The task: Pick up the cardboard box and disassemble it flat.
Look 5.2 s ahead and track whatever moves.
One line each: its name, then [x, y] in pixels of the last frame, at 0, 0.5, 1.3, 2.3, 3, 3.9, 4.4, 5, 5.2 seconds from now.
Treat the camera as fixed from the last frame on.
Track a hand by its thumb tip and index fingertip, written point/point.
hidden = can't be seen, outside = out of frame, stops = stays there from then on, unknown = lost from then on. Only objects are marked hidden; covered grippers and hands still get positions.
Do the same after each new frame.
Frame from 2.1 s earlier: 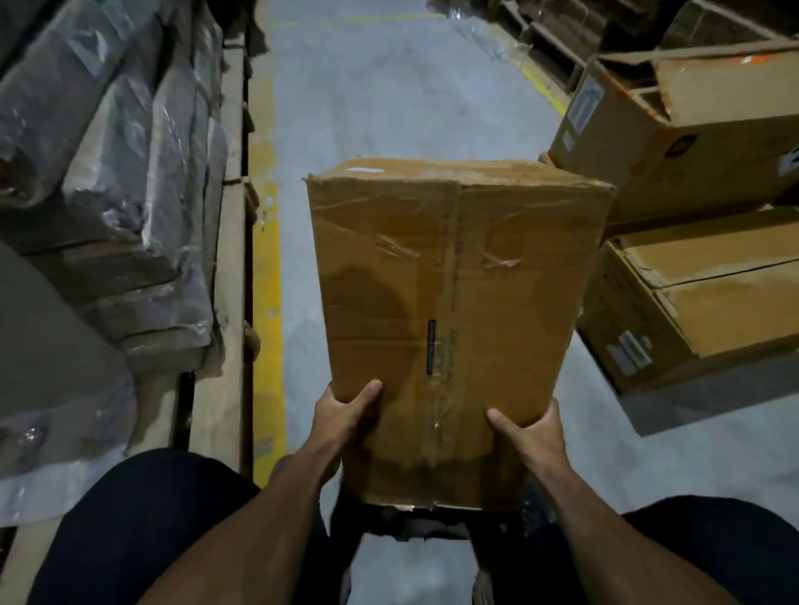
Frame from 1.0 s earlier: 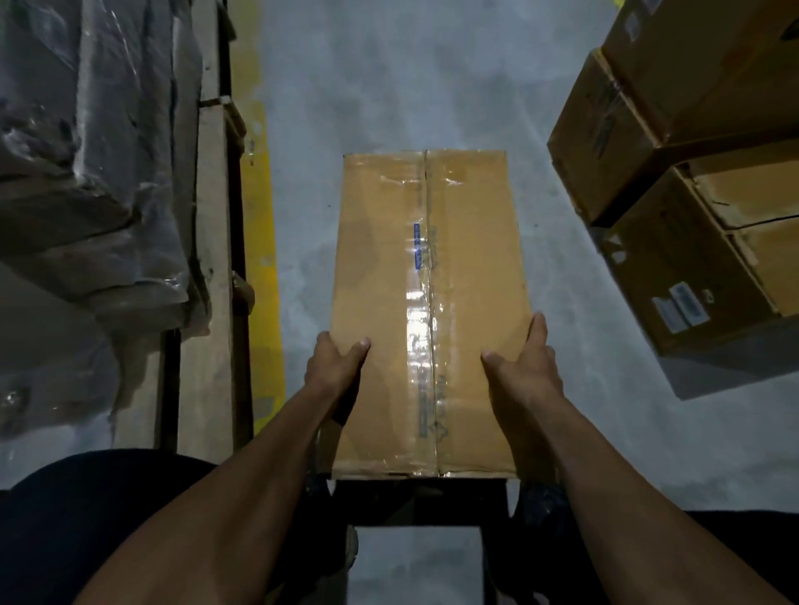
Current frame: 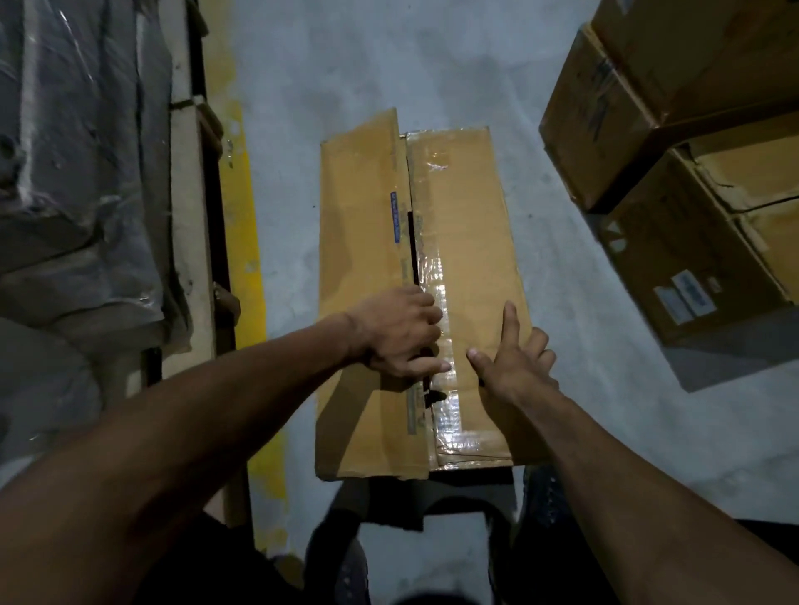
brown boAt cardboard box: [418, 299] [406, 307] [413, 302] [384, 297] [405, 295] [399, 292] [397, 319] [396, 320] [388, 357]
left hand: [454, 361]/[414, 339] [296, 363]/[288, 330] [332, 343]/[318, 347] [310, 333]/[298, 344] [309, 331]/[296, 347] [404, 338]/[389, 340] [427, 490]/[409, 481] [429, 492]/[414, 481] [423, 550]/[404, 523]
right hand: [469, 346]/[513, 302] [471, 347]/[517, 303] [468, 346]/[512, 302] [396, 338]/[423, 333] [499, 314]/[525, 295] [509, 302]/[511, 323] [495, 368]/[516, 361] [503, 405]/[525, 361] [505, 446]/[522, 400]

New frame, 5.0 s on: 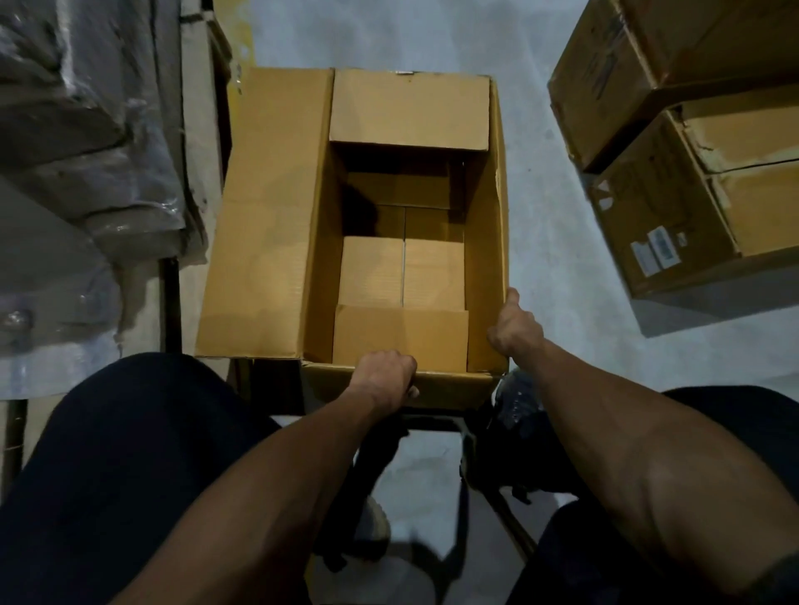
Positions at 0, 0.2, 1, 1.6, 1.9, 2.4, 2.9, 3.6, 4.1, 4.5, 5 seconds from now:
brown boAt cardboard box: [402, 243] [392, 275] [398, 273] [400, 217] [402, 215] [403, 222] [399, 233] [396, 253] [413, 248] [437, 229] [461, 234]
left hand: [420, 387]/[407, 379] [412, 428]/[397, 410] [378, 146]/[382, 177] [408, 47]/[411, 52] [422, 110]/[414, 56] [415, 106]/[411, 101] [374, 137]/[362, 94] [317, 256]/[303, 254] [322, 240]/[319, 241] [313, 208]/[305, 213] [395, 239]/[388, 184]
right hand: [488, 324]/[511, 290] [486, 356]/[505, 321] [481, 213]/[512, 197] [482, 205]/[494, 196] [482, 201]/[498, 187] [481, 200]/[498, 183] [481, 203]/[494, 193] [476, 278]/[492, 272] [511, 257]/[518, 252] [568, 235]/[567, 232] [589, 242]/[586, 241]

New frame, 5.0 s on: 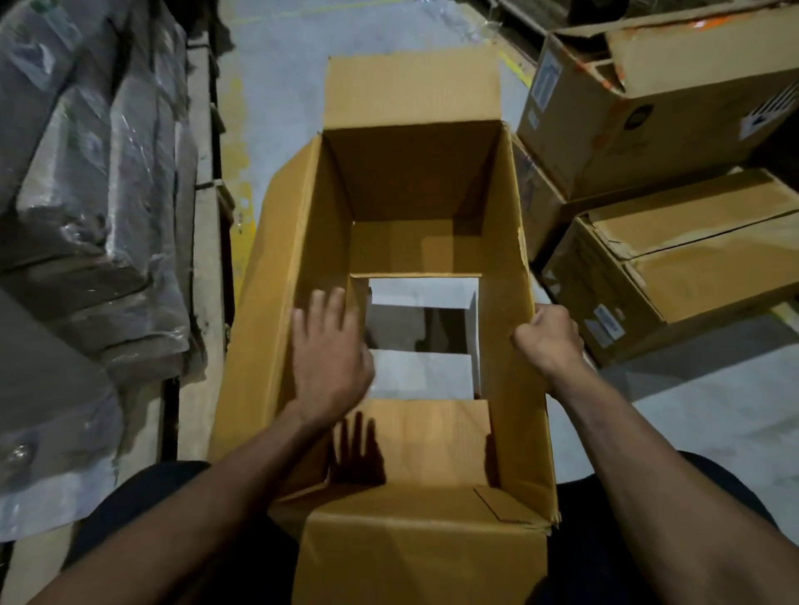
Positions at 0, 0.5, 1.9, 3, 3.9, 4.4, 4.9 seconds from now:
brown boAt cardboard box: [418, 331] [403, 316] [420, 300] [498, 255] [380, 213] [408, 231] [407, 267]
left hand: [366, 340]/[357, 299] [456, 437]/[447, 409] [308, 292]/[296, 278] [426, 365]/[413, 309] [345, 201]/[336, 212] [344, 190]/[361, 214] [352, 342]/[363, 367]
right hand: [518, 327]/[515, 327] [500, 298]/[509, 290] [541, 305]/[533, 287] [514, 241]/[508, 231] [498, 320]/[545, 341] [491, 299]/[488, 298] [472, 315]/[478, 308]

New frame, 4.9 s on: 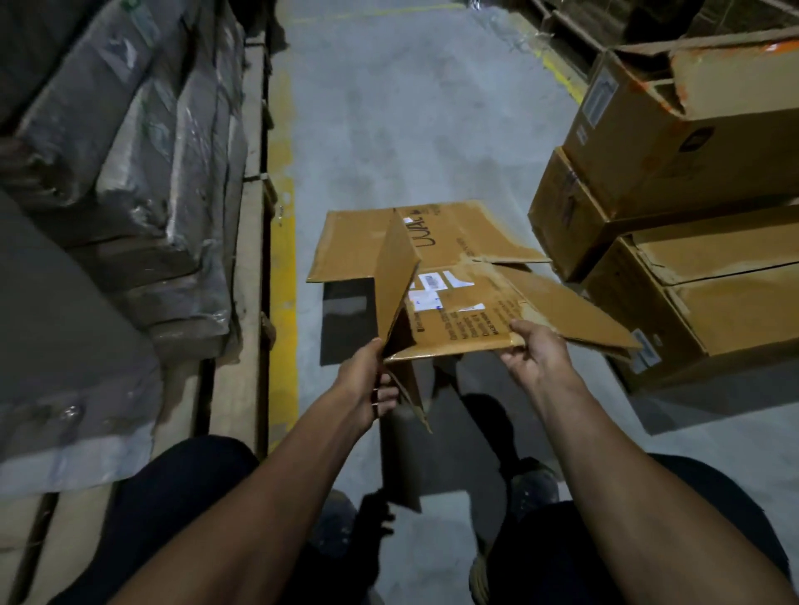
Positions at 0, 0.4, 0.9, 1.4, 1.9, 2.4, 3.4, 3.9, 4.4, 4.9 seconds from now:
brown boAt cardboard box: [443, 274] [431, 296] [425, 295] [423, 269] [417, 260] [406, 81] hidden hidden hidden outside
left hand: [383, 344]/[393, 370] [334, 410]/[392, 415] [210, 323]/[290, 319] [332, 297]/[317, 311] [336, 322]/[328, 333] [274, 216]/[253, 240] unknown
right hand: [504, 328]/[510, 322] [509, 334]/[519, 323] [508, 343]/[516, 332] [501, 351]/[501, 347] [488, 360]/[489, 357] [555, 265]/[551, 272] outside unknown

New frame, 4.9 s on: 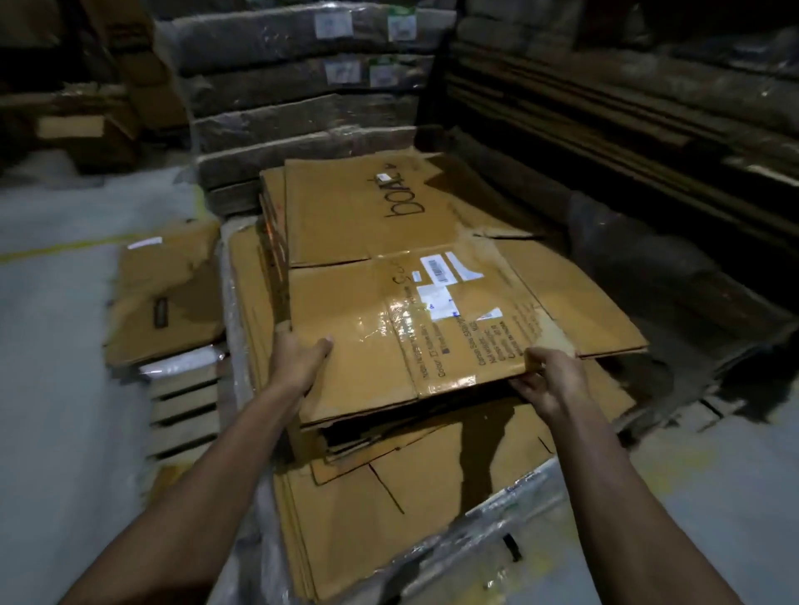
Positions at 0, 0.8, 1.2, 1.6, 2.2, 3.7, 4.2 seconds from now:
brown boAt cardboard box: [422, 262] [412, 255] [414, 250] [409, 244] [355, 243] hidden hidden
left hand: [329, 334]/[302, 327] [322, 327]/[297, 312] [401, 384]/[388, 337] [389, 364]/[377, 325] [468, 462]/[464, 444] unknown
right hand: [523, 356]/[531, 350] [509, 319]/[534, 327] [432, 364]/[434, 322] [419, 349]/[422, 308] [537, 501]/[561, 486] unknown

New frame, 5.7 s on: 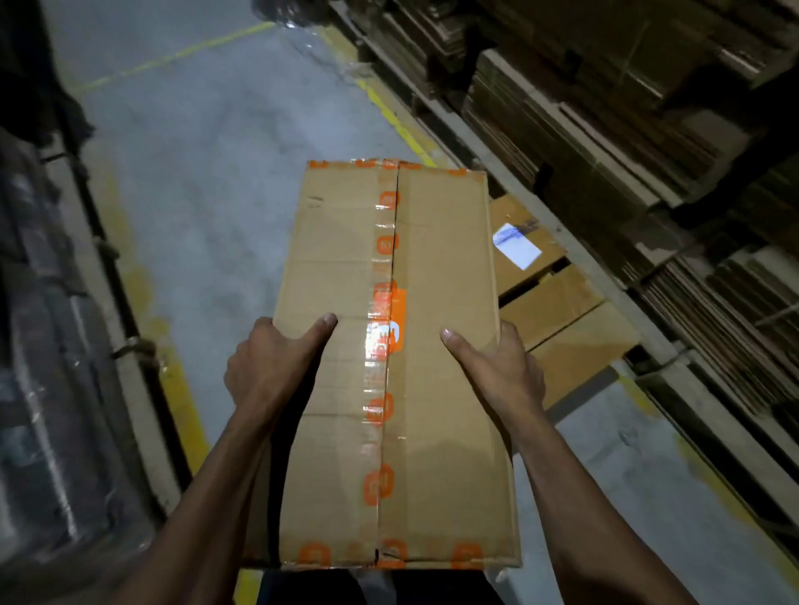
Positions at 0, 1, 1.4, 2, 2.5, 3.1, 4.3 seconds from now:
cardboard box with orange tape: [390, 355] [270, 546] [293, 504] [303, 497] [295, 534] [298, 518] outside
left hand: [331, 314]/[285, 336] [226, 527]/[211, 538] [258, 500]/[245, 508] [276, 505]/[251, 493] outside/[271, 571] outside/[272, 564] outside/[197, 603]
right hand: [445, 329]/[481, 328] [308, 512]/[343, 491] [325, 487]/[355, 469] [335, 490]/[364, 465] outside/[347, 557] [348, 587]/[349, 544] [291, 577]/[311, 539]

